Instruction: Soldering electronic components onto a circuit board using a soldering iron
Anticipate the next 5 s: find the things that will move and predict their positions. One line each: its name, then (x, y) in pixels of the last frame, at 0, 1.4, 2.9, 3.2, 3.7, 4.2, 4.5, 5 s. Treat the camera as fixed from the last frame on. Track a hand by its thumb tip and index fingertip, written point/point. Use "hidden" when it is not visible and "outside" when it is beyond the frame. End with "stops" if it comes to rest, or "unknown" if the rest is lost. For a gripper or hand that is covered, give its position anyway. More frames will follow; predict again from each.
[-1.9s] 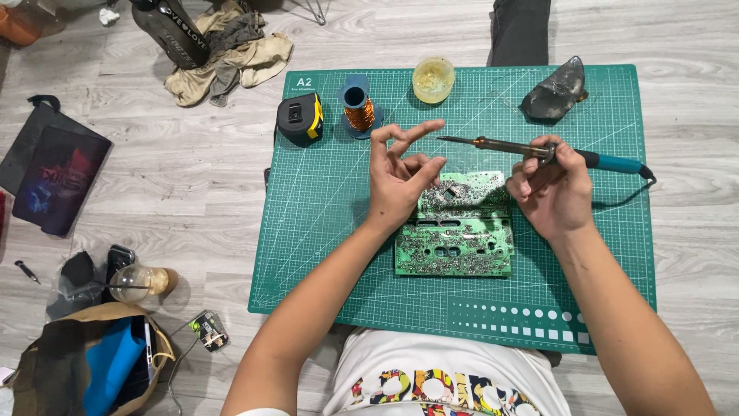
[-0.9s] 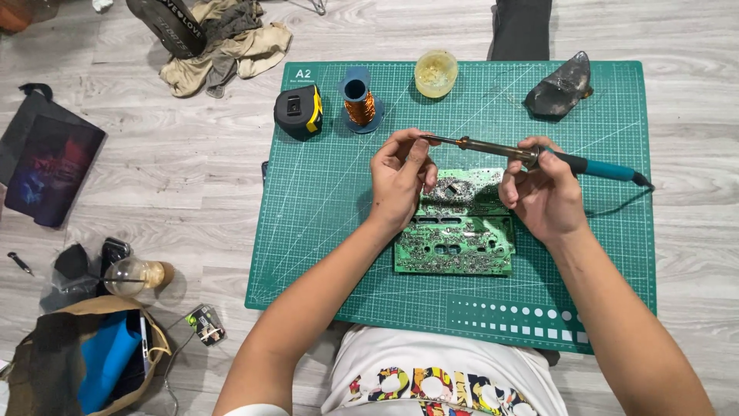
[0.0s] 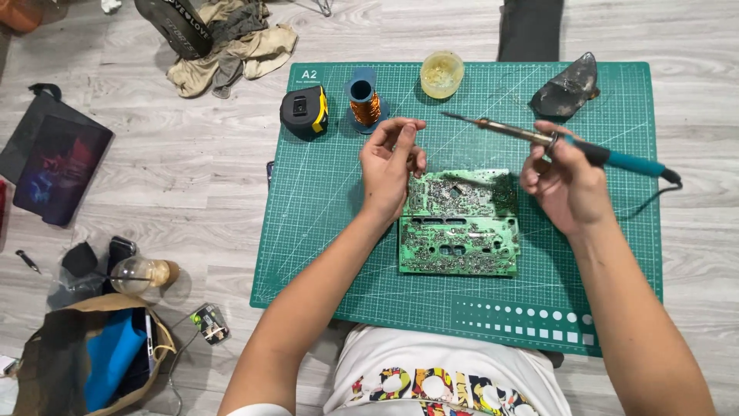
left hand: (411, 129)/(413, 125) (452, 175)/(458, 172) (450, 170)/(453, 168) (447, 173)/(449, 169) (443, 165)/(447, 164) (434, 157)/(438, 155) stops
right hand: (553, 144)/(540, 122) (481, 185)/(476, 173) (466, 187)/(464, 173) (468, 184)/(466, 173) (489, 176)/(481, 160) (455, 189)/(453, 160) stops

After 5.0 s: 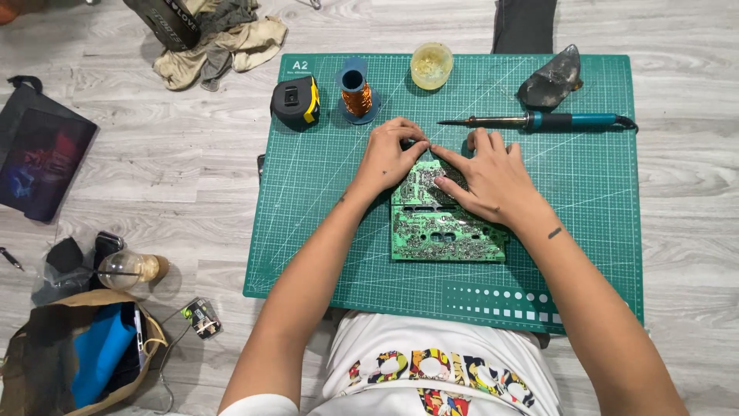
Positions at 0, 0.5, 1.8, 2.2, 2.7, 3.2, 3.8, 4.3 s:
thin strand of solder wire: hidden hidden (426, 139) (447, 154) (450, 155) (451, 157) hidden hidden
left hand: (423, 145)/(425, 145) (422, 144)/(422, 143) (422, 142)/(423, 140) (441, 154)/(443, 154) (444, 156)/(445, 155) (448, 163)/(448, 162) (436, 160)/(438, 159) (437, 162)/(439, 160)
right hand: (438, 176)/(439, 149) (437, 176)/(437, 150) (459, 160)/(459, 136) (456, 161)/(453, 156) (456, 160)/(456, 157) (455, 159)/(454, 160) (522, 138)/(531, 106) (528, 130)/(534, 110)

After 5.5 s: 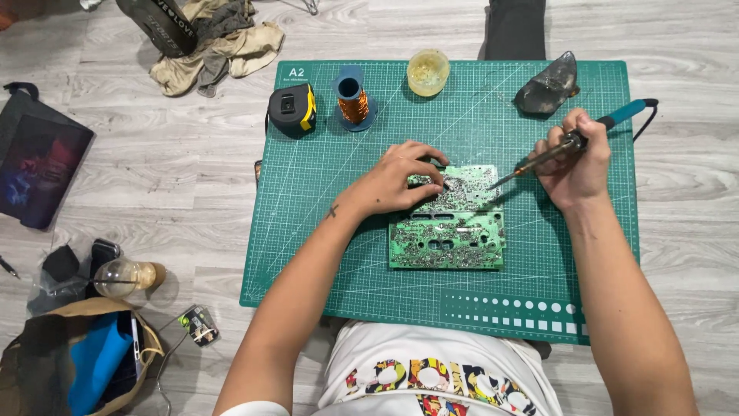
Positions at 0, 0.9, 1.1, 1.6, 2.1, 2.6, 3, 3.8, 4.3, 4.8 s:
teal-handled soldering iron: (570, 142) (586, 149) (583, 152) (580, 151) (575, 142) (576, 131) (567, 133) (569, 133) (574, 135) (559, 143)
thin strand of solder wire: hidden hidden (406, 170) (404, 167) (396, 156) (448, 192) (450, 180) (432, 181) (421, 181) (395, 181)
left hand: (441, 190)/(437, 191) (401, 166)/(404, 164) (404, 179)/(407, 177) (405, 175)/(406, 174) (405, 161)/(409, 156) (466, 203)/(464, 198) (473, 201)/(471, 198) (476, 199)/(472, 197) (448, 192)/(443, 190) (428, 197)/(428, 192)
right hand: (582, 116)/(579, 133) (611, 104)/(560, 141) (611, 112)/(559, 147) (608, 108)/(555, 145) (614, 106)/(550, 131) (591, 105)/(560, 118) (573, 111)/(546, 122) (579, 109)/(550, 124) (606, 104)/(551, 125) (564, 120)/(539, 133)

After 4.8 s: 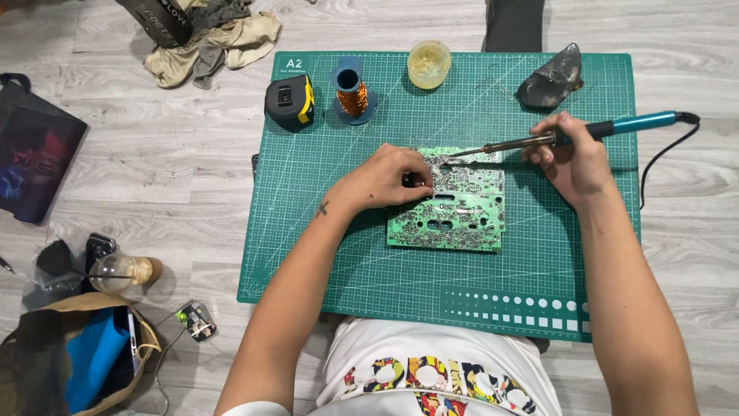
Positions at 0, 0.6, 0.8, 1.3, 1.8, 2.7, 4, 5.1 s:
teal-handled soldering iron: (560, 136) (560, 138) (561, 138) (558, 138) (558, 138) (556, 139) (555, 140) (524, 161)
thin strand of solder wire: (394, 177) (387, 176) (388, 176) (385, 177) (385, 184) (386, 186) (383, 184) (378, 186)
left hand: (426, 192)/(427, 187) (429, 193)/(430, 185) (429, 192)/(430, 186) (427, 194)/(424, 187) (419, 194)/(415, 190) (411, 188)/(408, 185) (407, 191)/(407, 184) (406, 192)/(405, 190)
right hand: (565, 113)/(539, 127) (548, 124)/(535, 134) (549, 124)/(537, 133) (546, 126)/(532, 133) (548, 125)/(532, 133) (545, 127)/(531, 134) (547, 128)/(533, 135) (504, 162)/(494, 164)

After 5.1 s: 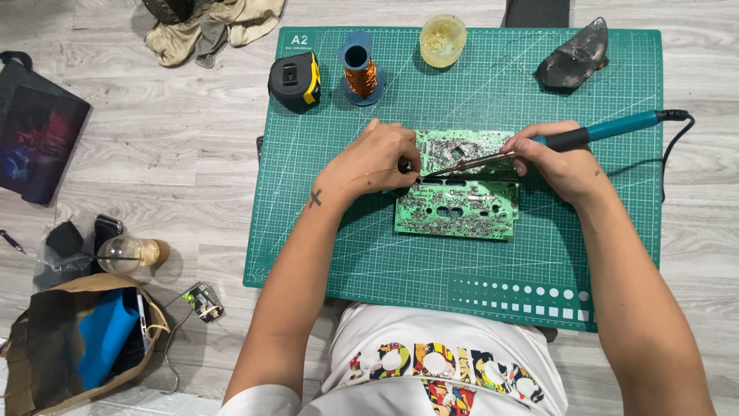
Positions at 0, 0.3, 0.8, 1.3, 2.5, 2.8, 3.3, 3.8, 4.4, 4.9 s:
teal-handled soldering iron: (538, 144) (539, 145) (539, 148) (539, 150) (568, 111) (562, 113) (560, 115) (563, 114) stops
thin strand of solder wire: (383, 171) (384, 170) (383, 169) (377, 164) (379, 129) (379, 133) (380, 130) (387, 122) (387, 121) (396, 130)
left hand: (413, 177)/(411, 175) (413, 177)/(411, 175) (411, 177)/(411, 175) (411, 177)/(413, 170) (420, 114)/(427, 113) (420, 116)/(429, 117) (415, 112)/(415, 117) (420, 106)/(418, 107) (419, 108)/(417, 106) (429, 119)/(430, 116)
right hand: (517, 145)/(506, 148) (514, 145)/(507, 148) (512, 153)/(505, 151) (514, 156)/(507, 152) (560, 100)/(545, 90) (556, 98)/(543, 97) (554, 101)/(541, 99) (558, 102)/(547, 99) (557, 107)/(549, 104) (561, 105)/(556, 102)

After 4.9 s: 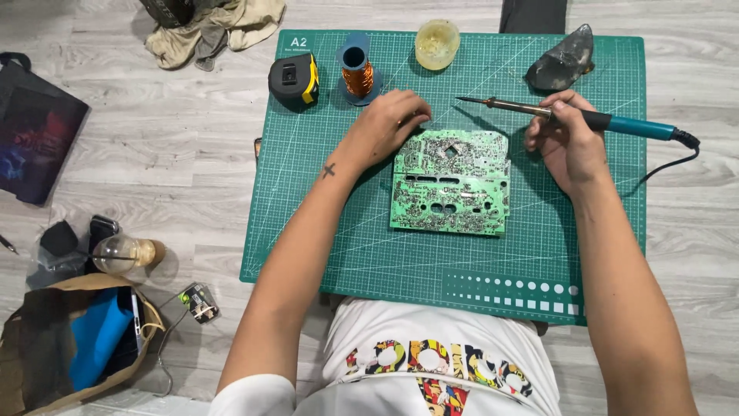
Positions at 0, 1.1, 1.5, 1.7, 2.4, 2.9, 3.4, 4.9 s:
teal-handled soldering iron: (560, 114) (556, 129) (573, 123) stops
left hand: (428, 118)/(428, 115) (430, 128)/(431, 125) (442, 124)/(439, 122) stops
right hand: (556, 106)/(550, 103) (543, 124)/(533, 121) (565, 110)/(555, 115) (566, 110)/(557, 115) (556, 117)/(546, 121) (554, 115)/(544, 120) (557, 116)/(546, 121) (559, 113)/(551, 119)

